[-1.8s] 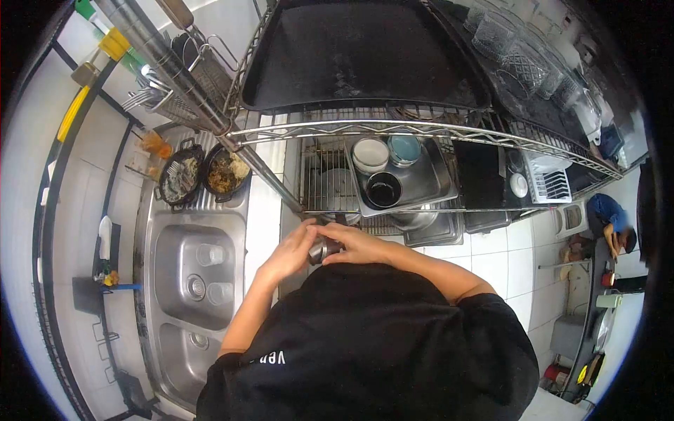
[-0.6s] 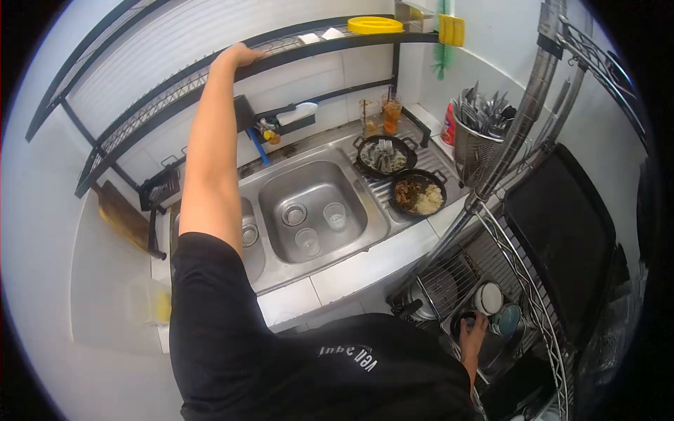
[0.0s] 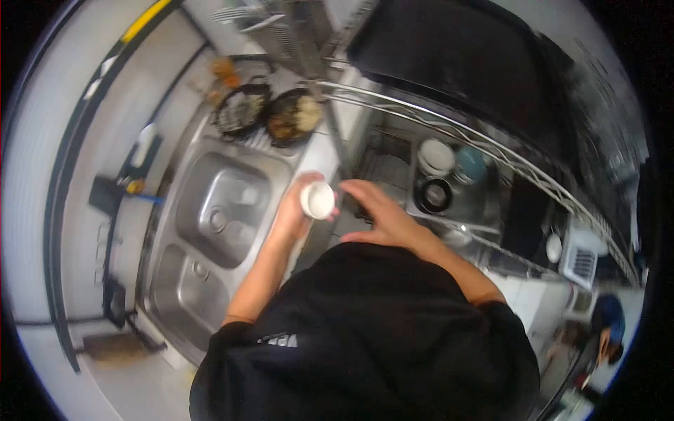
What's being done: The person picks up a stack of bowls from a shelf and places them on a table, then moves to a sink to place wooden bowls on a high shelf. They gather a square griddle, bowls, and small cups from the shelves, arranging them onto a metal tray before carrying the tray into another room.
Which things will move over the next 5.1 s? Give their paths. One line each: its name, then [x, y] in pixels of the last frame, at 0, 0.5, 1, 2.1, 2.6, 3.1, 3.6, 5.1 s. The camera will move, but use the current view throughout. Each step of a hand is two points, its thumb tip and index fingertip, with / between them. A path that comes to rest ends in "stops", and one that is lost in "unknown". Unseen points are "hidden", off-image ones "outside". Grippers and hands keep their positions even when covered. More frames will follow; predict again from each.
small white ramekin: [318, 200] [440, 192] [461, 202] [463, 204] [463, 204] [463, 204] [463, 204] hidden
small white ramekin: [93, 87] [93, 87] [91, 87] [331, 235] [363, 248] [472, 219] [497, 207] [485, 207]
small white ramekin: [107, 66] [107, 66] [107, 66] hidden [106, 60] [79, 108] [435, 230] hidden
left hand: [298, 171]/[316, 171] [266, 151]/[250, 126] [93, 77]/[79, 94] [100, 44]/[86, 43] [120, 52]/[119, 60] [72, 111]/[88, 87] [427, 207]/[436, 213] [468, 197]/[469, 188]
right hand: [349, 236]/[345, 183] [435, 197]/[447, 173] [455, 210]/[468, 187] [338, 230]/[317, 216] [369, 241]/[359, 236] [461, 223]/[480, 203] [489, 208]/[500, 193] [471, 214]/[479, 187]

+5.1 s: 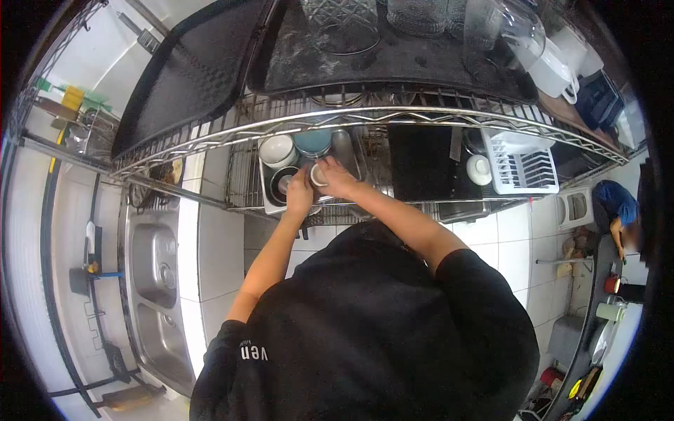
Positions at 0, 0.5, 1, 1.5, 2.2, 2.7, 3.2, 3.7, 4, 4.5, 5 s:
rectangular metal tray: [311, 168] [311, 168] [313, 162] [316, 169] [330, 170] [341, 171] [340, 182] [335, 186] [338, 199] [344, 240] [357, 256]
small metal cup: [285, 184] [285, 184] [285, 184] [285, 184] [299, 188] [311, 190] [309, 199] [304, 204] [304, 217] [308, 265] [316, 287]
small white ramekin: [319, 175] [315, 179] [312, 183] [312, 183] [332, 186] [348, 187] [348, 199] [339, 204] [337, 226] [341, 278] [351, 309]
left hand: [306, 172]/[306, 164] [300, 189]/[294, 173] [275, 190]/[258, 183] [276, 190]/[258, 183] [287, 189]/[271, 184] [291, 182]/[285, 185] [287, 191]/[289, 196] [286, 192]/[286, 196] [290, 203]/[291, 198] [292, 253]/[287, 240] [298, 278]/[293, 263]
right hand: [321, 187]/[318, 157] [309, 193]/[312, 157] [348, 153]/[360, 135] [358, 182]/[369, 177] [374, 184]/[385, 188] [385, 180]/[399, 178] [389, 190]/[389, 184] [386, 200]/[385, 193] [387, 226]/[392, 218] [392, 267]/[397, 259] [406, 280]/[405, 269]

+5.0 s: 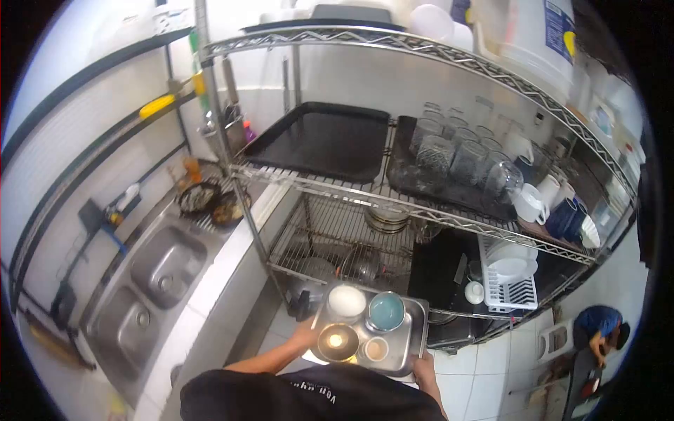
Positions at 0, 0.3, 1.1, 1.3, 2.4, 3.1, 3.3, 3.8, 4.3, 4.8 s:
rectangular metal tray: [371, 332] [408, 341] [511, 371] [533, 380] hidden hidden hidden hidden hidden hidden
small metal cup: [336, 340] [381, 358] [503, 366] [531, 369] hidden hidden hidden hidden hidden hidden
small white ramekin: [376, 348] [424, 362] [526, 382] [546, 389] hidden hidden hidden hidden hidden hidden
left hand: [327, 326]/[325, 315] [358, 347]/[357, 335] [483, 353]/[486, 349] [520, 355]/[523, 354] unknown
right hand: [410, 352]/[410, 345] [451, 356]/[450, 348] [521, 399]/[521, 395] [531, 410]/[532, 407] unknown

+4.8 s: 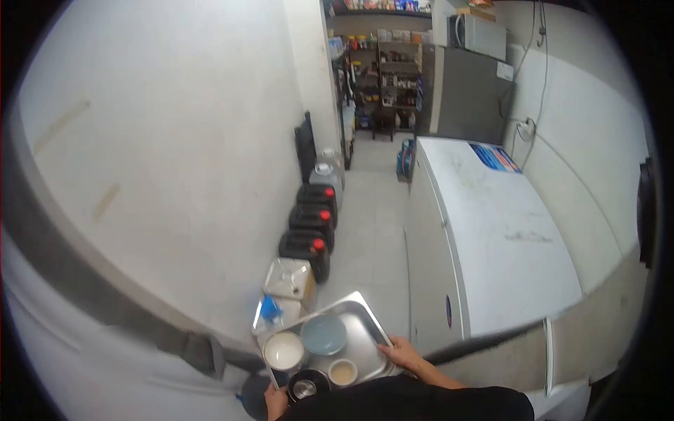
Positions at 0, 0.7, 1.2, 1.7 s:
rectangular metal tray: [325, 347] [341, 189] [362, 138] [366, 110]
small metal cup: [304, 389] [311, 210] [337, 144] [350, 114]
small white ramekin: [342, 373] [349, 206] [363, 146] [369, 115]
left hand: [284, 384]/[283, 379] [298, 202]/[300, 202] [330, 140]/[332, 142] [344, 111]/[345, 113]
right hand: [380, 345]/[379, 340] [383, 194]/[383, 194] [389, 143]/[389, 144] [390, 112]/[390, 114]

